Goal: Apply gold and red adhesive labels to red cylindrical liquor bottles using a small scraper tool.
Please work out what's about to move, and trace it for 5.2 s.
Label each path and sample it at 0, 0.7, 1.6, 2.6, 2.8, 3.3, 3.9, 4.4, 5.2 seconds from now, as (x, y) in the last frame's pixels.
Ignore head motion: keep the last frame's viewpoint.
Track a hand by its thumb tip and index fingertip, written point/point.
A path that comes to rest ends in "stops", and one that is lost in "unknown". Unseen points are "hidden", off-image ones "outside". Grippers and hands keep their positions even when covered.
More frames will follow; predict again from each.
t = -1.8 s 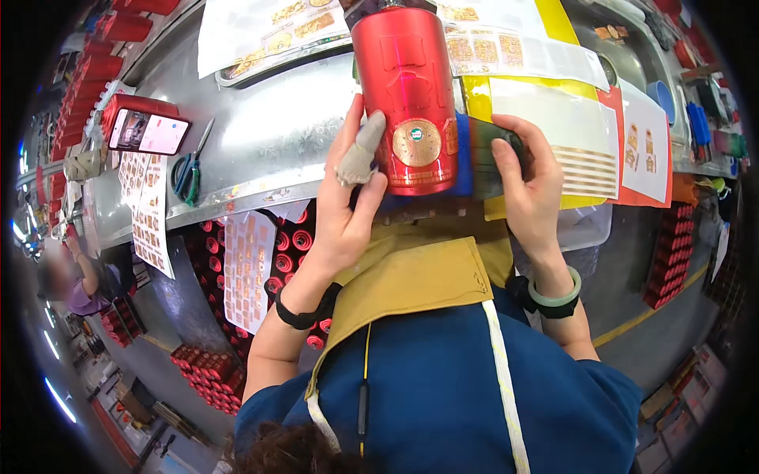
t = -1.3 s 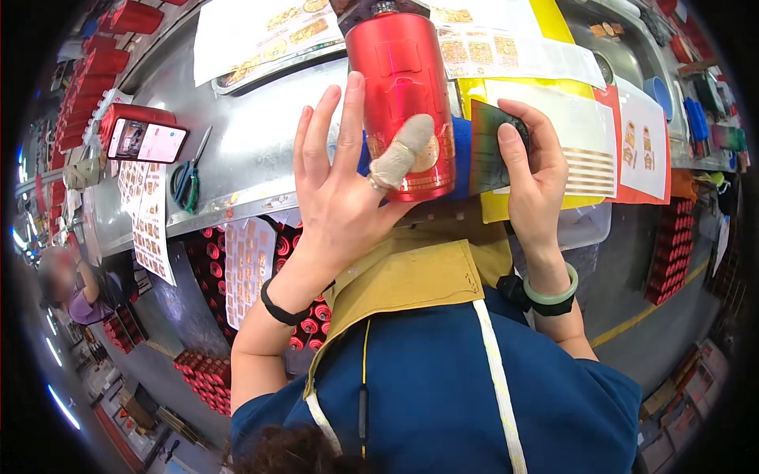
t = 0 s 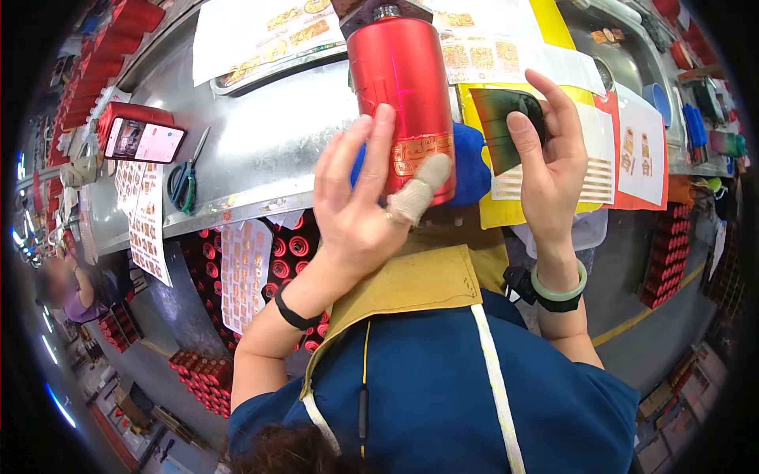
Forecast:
dark green scraper card: (504, 126) (400, 107) (451, 92) (446, 91) (409, 164) (415, 102) (413, 175) (411, 229) (505, 193)
left hand: (416, 179)/(429, 150) (424, 185)/(345, 107) (405, 185)/(353, 111) (414, 188)/(372, 114) (405, 185)/(369, 121) (418, 189)/(358, 120) (413, 188)/(362, 124) (399, 193)/(361, 121) (387, 197)/(385, 187)
right hand: (516, 112)/(526, 74) (438, 150)/(411, 138) (462, 119)/(445, 106) (459, 130)/(432, 114) (445, 156)/(424, 145) (449, 139)/(419, 128) (421, 184)/(388, 174) (458, 226)/(429, 219) (502, 197)/(520, 165)

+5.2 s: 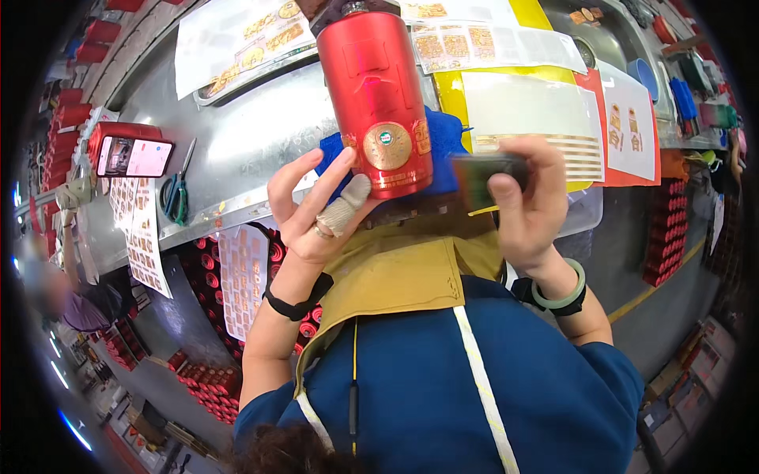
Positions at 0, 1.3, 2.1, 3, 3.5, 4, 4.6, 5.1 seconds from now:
dark green scraper card: (486, 178) (520, 44) hidden hidden hidden (526, 23) (431, 34) (431, 33)
gold character label: (615, 128) (615, 128) (615, 128) (612, 82) (565, 32) (437, 38) (371, 74) (372, 72)
left hand: (372, 193)/(367, 182) (386, 185)/(341, 97) (377, 190)/(334, 110) (369, 190)/(340, 105) (386, 185)/(337, 98) (401, 199)/(339, 90) (391, 105)/(345, 60) (390, 110)/(347, 62)
right hand: (483, 182)/(498, 147) (472, 39)/(497, 39) (604, 78)/(602, 70) (605, 68)/(609, 71) (560, 25)/(567, 24) (465, 30)/(472, 15) (378, 45)/(393, 43) (376, 40)/(391, 44)

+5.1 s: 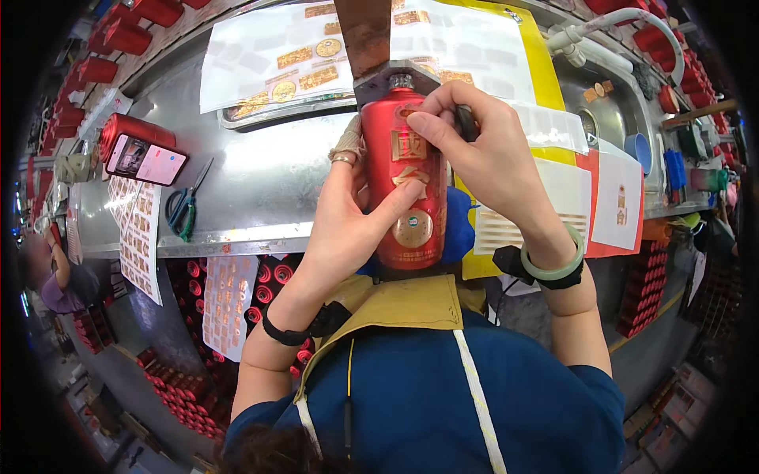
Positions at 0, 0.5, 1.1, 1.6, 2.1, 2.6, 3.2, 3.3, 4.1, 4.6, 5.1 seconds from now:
dark green scraper card: (466, 121) (466, 123) (476, 167) (478, 165) (470, 134) (434, 100) (469, 155) (470, 153) (484, 149) (470, 149) (479, 137)
left hand: (417, 187)/(381, 126) (417, 188)/(380, 128) (400, 174)/(372, 120) (399, 174)/(373, 121) (414, 183)/(377, 126) (415, 183)/(381, 126) (396, 170)/(378, 130) (395, 170)/(377, 131) (420, 175)/(386, 128) (431, 181)/(388, 131) (428, 181)/(385, 124)
right hand: (417, 119)/(428, 122) (415, 119)/(426, 121) (424, 163)/(443, 156) (423, 162)/(443, 152) (419, 130)/(439, 124) (458, 112)/(434, 89) (422, 153)/(436, 140) (421, 153)/(436, 142) (439, 149)/(446, 140) (418, 155)/(438, 143) (444, 139)/(450, 118)

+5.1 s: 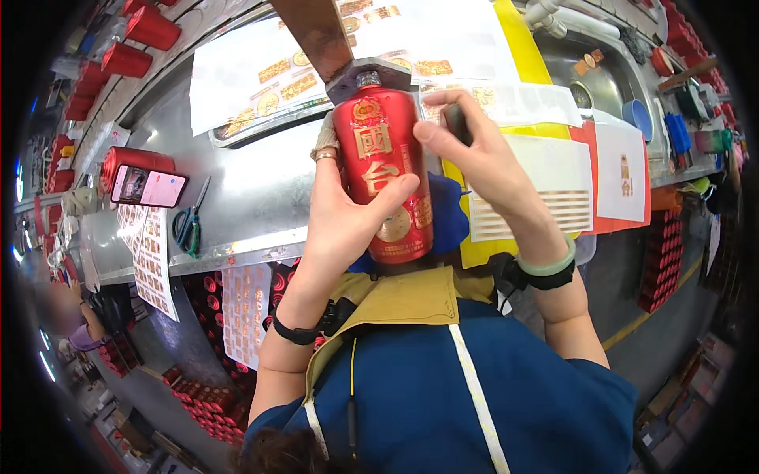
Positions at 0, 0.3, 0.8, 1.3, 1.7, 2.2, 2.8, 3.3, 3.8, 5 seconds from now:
dark green scraper card: (457, 122) (452, 105) (427, 85) (399, 65) (490, 73) (495, 109) (405, 160) (364, 39) (457, 51) (365, 99)
gold character label: (374, 146) (382, 144) (387, 120) (379, 148) stops
left hand: (409, 174)/(363, 123) (359, 122)/(352, 96) (311, 98)/(356, 92) (358, 181)/(362, 117) (369, 144)/(379, 91) (383, 261)/(396, 184) (309, 202)/(356, 149) (303, 202)/(334, 125) (398, 184)/(381, 128) (257, 200)/(324, 137)
right hand: (419, 129)/(426, 107) (465, 108)/(461, 61) (391, 172)/(363, 164) (426, 91)/(399, 68) (499, 71)/(501, 39) (502, 107)/(505, 76) (435, 157)/(414, 152) (383, 63)/(358, 44) (463, 49)/(451, 18) (383, 122)/(357, 119)

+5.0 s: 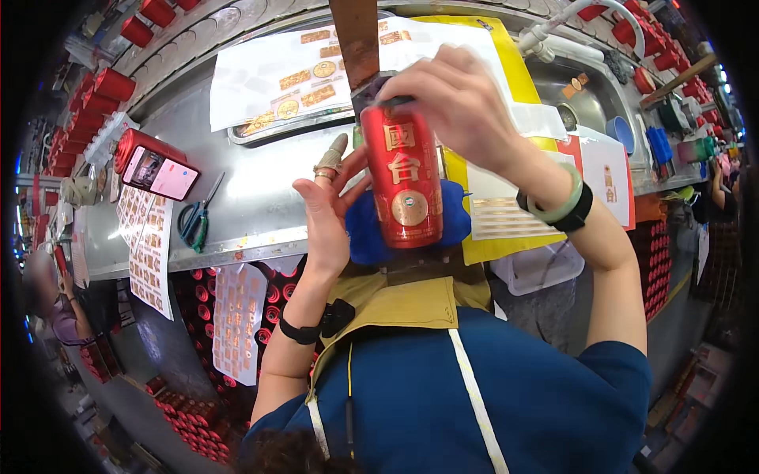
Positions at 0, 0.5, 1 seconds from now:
dark green scraper card: (394, 101) (428, 96) (467, 135)
gold character label: (401, 146) (392, 144) (379, 143)
left hand: (288, 180)/(345, 139) (298, 168)/(354, 140) (409, 232)/(413, 202)
right hand: (406, 122)/(387, 116) (441, 100)/(435, 87) (469, 145)/(470, 131)

